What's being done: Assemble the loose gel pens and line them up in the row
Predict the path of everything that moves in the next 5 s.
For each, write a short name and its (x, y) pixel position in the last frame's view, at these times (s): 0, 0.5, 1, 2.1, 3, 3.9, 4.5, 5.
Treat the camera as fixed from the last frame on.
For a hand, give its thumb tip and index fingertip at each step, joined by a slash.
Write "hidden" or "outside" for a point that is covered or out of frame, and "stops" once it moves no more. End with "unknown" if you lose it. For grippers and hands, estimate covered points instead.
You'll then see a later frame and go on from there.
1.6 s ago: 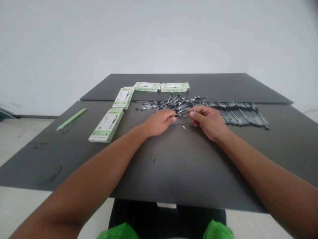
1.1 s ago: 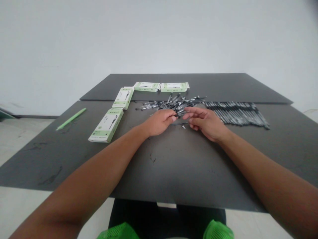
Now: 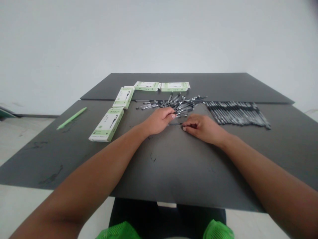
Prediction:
clear gel pen with black grip: (172, 113) (173, 113) (173, 114) (174, 117) (173, 119) stops
small silver pen tip: (183, 127) (182, 127) (185, 118) (186, 117) (184, 119) (184, 120) (184, 120) hidden
left hand: (175, 116)/(173, 120) (176, 116)/(174, 120) (176, 116)/(175, 120) (177, 120)/(177, 124) (178, 122)/(179, 125) stops
right hand: (184, 128)/(183, 131) (183, 128)/(181, 133) (186, 120)/(186, 121) (184, 118)/(186, 116) (184, 120)/(184, 120) (183, 118)/(188, 125) (183, 123)/(185, 124) (184, 121)/(187, 126)

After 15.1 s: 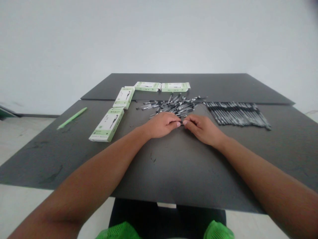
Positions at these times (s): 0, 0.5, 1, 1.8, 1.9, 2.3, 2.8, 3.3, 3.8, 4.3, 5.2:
right hand: (184, 122)/(189, 129) (184, 121)/(191, 128) (185, 120)/(193, 128) (185, 118)/(192, 127) (185, 118)/(192, 127) (184, 115)/(188, 125) (185, 119)/(187, 122) (186, 119)/(188, 124) (185, 119)/(189, 127) (184, 120)/(186, 119) (188, 114)/(190, 125)

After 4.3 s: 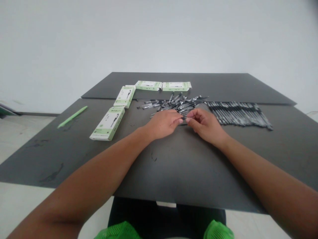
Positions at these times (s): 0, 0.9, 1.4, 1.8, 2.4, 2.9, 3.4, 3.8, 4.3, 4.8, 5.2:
small silver pen tip: (187, 118) (187, 119) (185, 117) (185, 115) (181, 113) (181, 113) (181, 113) (184, 115) stops
clear pen cap with black clip: hidden hidden hidden hidden (186, 117) (190, 118) (192, 115) (191, 115) (190, 115) stops
left hand: (183, 121)/(178, 125) (181, 121)/(181, 123) (179, 120)/(177, 124) (178, 119)/(177, 122) (176, 116)/(175, 119) (176, 116)/(175, 120) (176, 117)/(176, 120) (178, 119)/(178, 121) (179, 120)/(179, 121) stops
right hand: (185, 120)/(188, 119) (189, 113)/(191, 124) (198, 106)/(197, 111) (197, 113)/(191, 108) (189, 119)/(182, 121) (191, 119)/(189, 120) (193, 116)/(189, 116) (192, 116)/(188, 115) (191, 116)/(187, 116) stops

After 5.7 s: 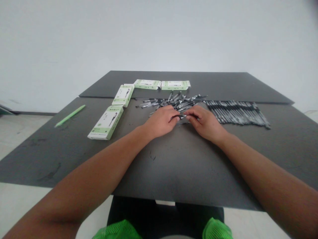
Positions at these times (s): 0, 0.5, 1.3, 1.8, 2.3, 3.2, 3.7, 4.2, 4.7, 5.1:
clear gel pen with black grip: (174, 116) (174, 114) (175, 113) (181, 110) (196, 106) (208, 110) hidden hidden hidden hidden
clear pen cap with black clip: (185, 115) (186, 112) (186, 113) (181, 97) (193, 95) (205, 103) hidden hidden hidden hidden
left hand: (178, 119)/(180, 120) (180, 116)/(182, 117) (182, 115)/(183, 115) (184, 111)/(181, 114) (180, 113)/(179, 112) (168, 111)/(163, 116) (164, 109)/(160, 112) (173, 114)/(169, 113) (169, 113)/(165, 115) (167, 111)/(164, 114)
right hand: (187, 117)/(183, 117) (188, 114)/(186, 113) (187, 114)/(186, 111) (182, 122)/(182, 120) (195, 111)/(196, 104) (210, 114)/(209, 116) (197, 112)/(197, 112) (194, 114)/(191, 114) stops

